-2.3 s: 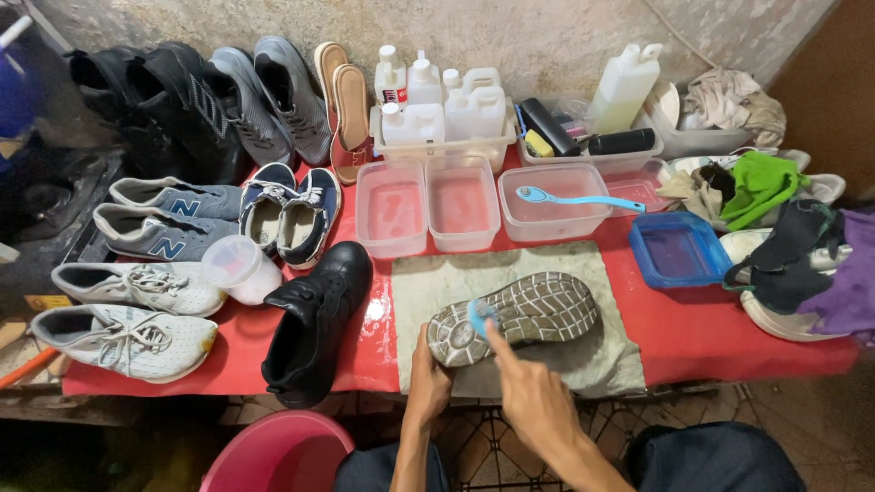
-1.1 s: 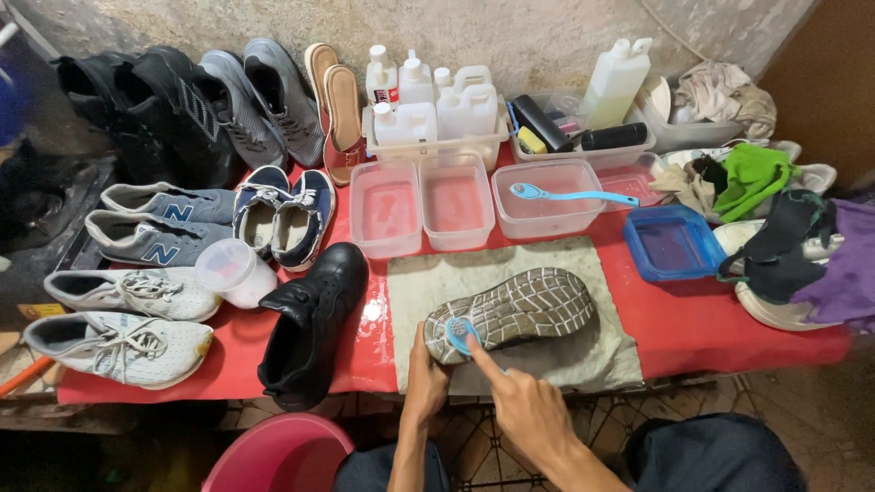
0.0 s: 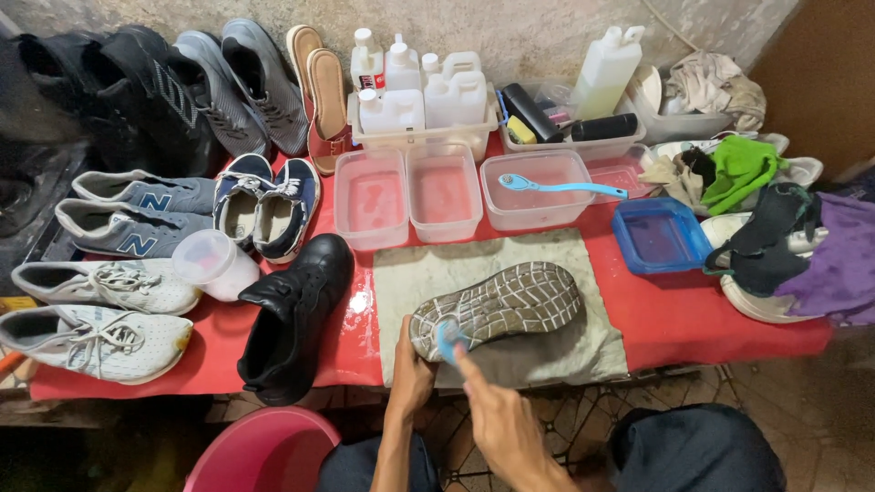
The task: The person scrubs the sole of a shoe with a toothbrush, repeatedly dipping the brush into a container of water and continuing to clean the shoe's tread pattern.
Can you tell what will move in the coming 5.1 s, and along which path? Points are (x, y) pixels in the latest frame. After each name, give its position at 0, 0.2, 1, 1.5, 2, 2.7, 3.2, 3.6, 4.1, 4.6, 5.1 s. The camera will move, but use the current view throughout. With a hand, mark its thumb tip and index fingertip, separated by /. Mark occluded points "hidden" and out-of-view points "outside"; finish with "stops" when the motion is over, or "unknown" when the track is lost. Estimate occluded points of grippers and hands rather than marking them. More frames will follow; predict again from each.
shoe with brown treaded sole: (496, 309) (495, 307) (493, 312) (489, 310) (483, 311) (473, 324) (473, 324) (475, 323) stops
light blue scrubbing brush: (453, 343) (486, 335) (529, 331) (542, 314) (563, 307) (577, 331) (585, 323) (590, 302) (587, 287) (590, 311) (581, 287)
left hand: (447, 342)/(437, 317) (443, 344)/(435, 316) (445, 343)/(436, 314) (440, 344)/(428, 310) (440, 348)/(424, 311) (443, 381)/(368, 314) (530, 350)/(529, 259) (517, 352)/(516, 271) stops
right hand: (472, 388)/(464, 346) (493, 373)/(495, 331) (543, 364)/(532, 323) (559, 344)/(546, 307) (574, 335)/(564, 298) (580, 361)/(578, 327) (592, 352)/(588, 318) (602, 322)/(591, 298) (598, 306)/(588, 283) (603, 334)/(593, 310) (592, 305)/(584, 286)

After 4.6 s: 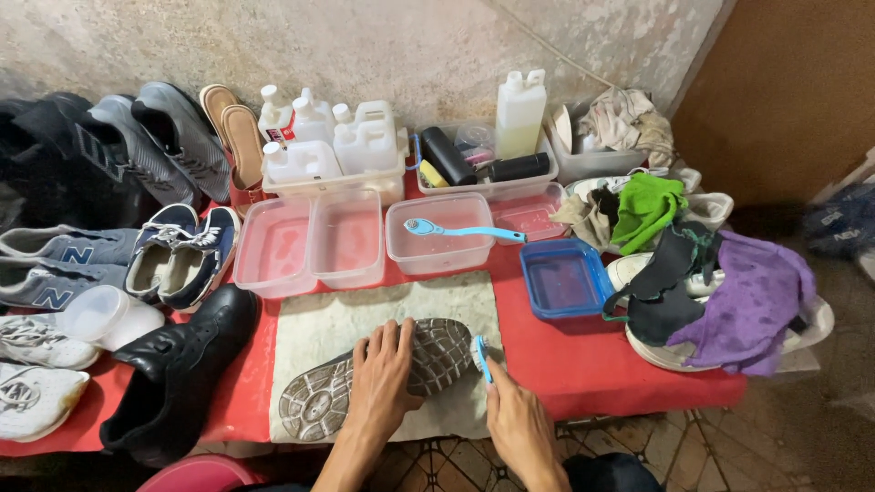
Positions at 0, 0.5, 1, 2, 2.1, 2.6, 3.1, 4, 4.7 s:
light blue scrubbing brush: (483, 361) (477, 335) (469, 347) (481, 337) (478, 331) (471, 345) (472, 347) (475, 332) (466, 349)
right hand: (491, 386)/(488, 359) (483, 355)/(483, 333) (475, 372)/(475, 343) (484, 357)/(487, 339) (482, 351)/(484, 332) (478, 369)/(478, 344) (479, 371)/(479, 343) (478, 352)/(481, 329) (471, 374)/(472, 343)

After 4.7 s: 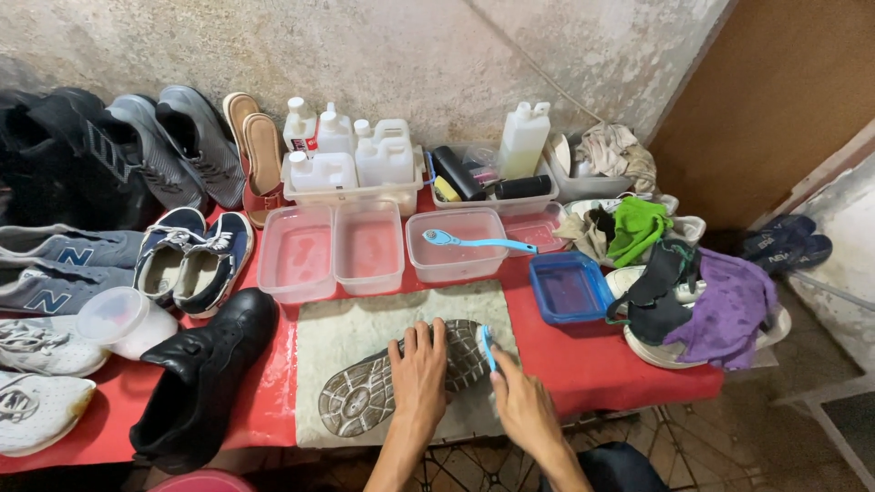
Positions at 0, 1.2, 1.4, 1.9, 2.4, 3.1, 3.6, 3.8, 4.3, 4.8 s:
light blue scrubbing brush: (488, 350) (482, 325) (483, 359) (489, 349) (493, 347) (491, 349) (480, 349) (478, 347) (454, 344) (413, 350)
left hand: (435, 395)/(434, 321) (438, 390)/(435, 318) (446, 396)/(435, 320) (447, 396)/(436, 319) (446, 395)/(435, 321) (445, 394)/(434, 319) (421, 424)/(362, 320) (365, 446)/(310, 361) (382, 418)/(338, 367) (375, 405)/(351, 367)
right hand: (495, 373)/(493, 345) (490, 350)/(489, 320) (496, 396)/(489, 360) (506, 381)/(496, 348) (503, 371)/(498, 344) (496, 375)/(493, 348) (487, 375)/(484, 345) (484, 372)/(483, 345) (466, 370)/(465, 340) (432, 383)/(425, 343)

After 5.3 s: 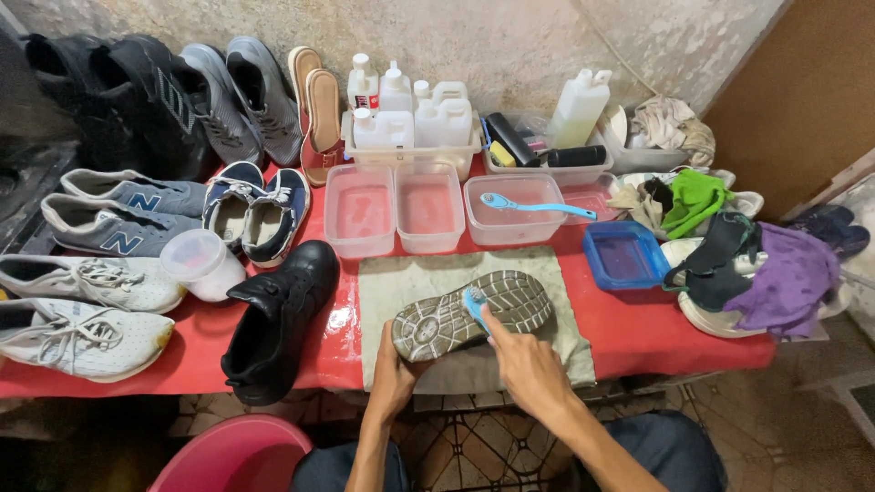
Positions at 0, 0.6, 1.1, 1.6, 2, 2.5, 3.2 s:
light blue scrubbing brush: (477, 310) (514, 301) (489, 312) (505, 328) (529, 326) (511, 338) (521, 212)
left hand: (439, 351)/(415, 317) (431, 349)/(416, 318) (430, 350)/(414, 317) (432, 352)/(416, 319) (424, 352)/(415, 320) stops
right hand: (495, 340)/(486, 304) (529, 328)/(522, 297) (507, 342)/(501, 307) (519, 361)/(515, 326) (534, 358)/(537, 325) (524, 371)/(518, 333) (532, 224)/(530, 219)

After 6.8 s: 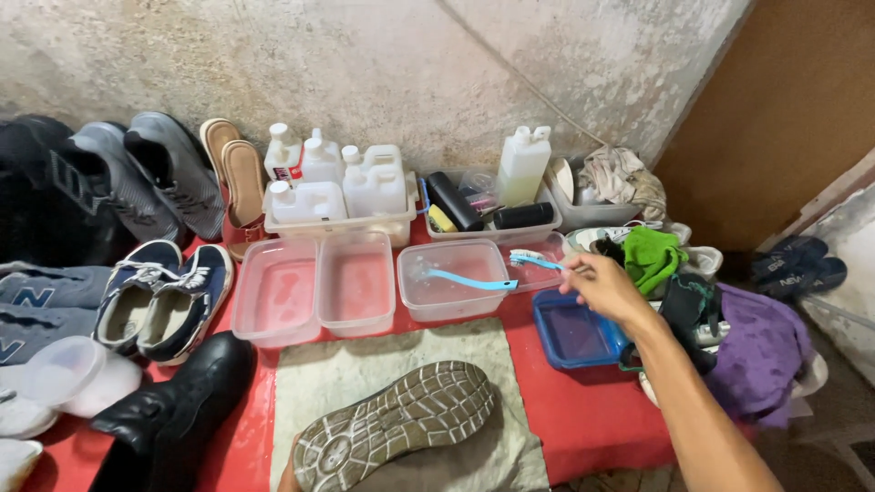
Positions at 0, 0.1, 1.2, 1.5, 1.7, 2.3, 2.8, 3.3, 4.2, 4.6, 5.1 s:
light blue scrubbing brush: (544, 264) (529, 285) (477, 438) (479, 440) (478, 439) (500, 397) (502, 405) (498, 399) (511, 420) (507, 400) (510, 409)
right hand: (567, 277)/(563, 271) (555, 304)/(550, 301) (473, 445)/(476, 422) (473, 450)/(478, 418) (478, 450)/(480, 425) (494, 401)/(497, 385) (496, 402)/(501, 380) (484, 396)/(491, 379) (500, 414)/(505, 398) (498, 402)/(504, 389) (504, 398)/(509, 390)

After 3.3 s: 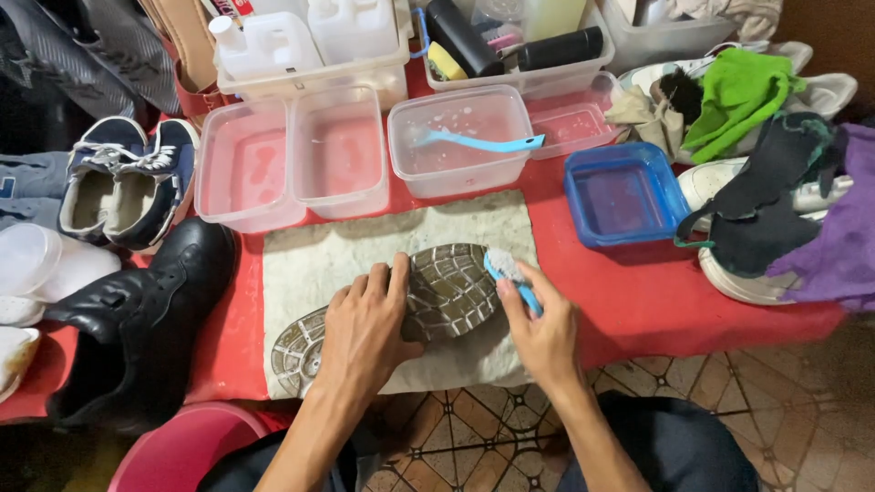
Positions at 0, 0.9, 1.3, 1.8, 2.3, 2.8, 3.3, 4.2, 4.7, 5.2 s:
light blue scrubbing brush: (513, 282) (528, 305) (524, 283) (528, 293) (533, 295) (518, 262) (517, 275) (487, 254) (507, 288) (519, 284)
right hand: (494, 279)/(506, 260) (514, 299)/(523, 281) (513, 286)/(523, 271) (520, 281)/(529, 272) (524, 289)/(531, 279) (508, 264)/(519, 251) (491, 280)/(507, 262) (475, 265)/(485, 242) (485, 286)/(498, 263) (499, 289)/(508, 266)

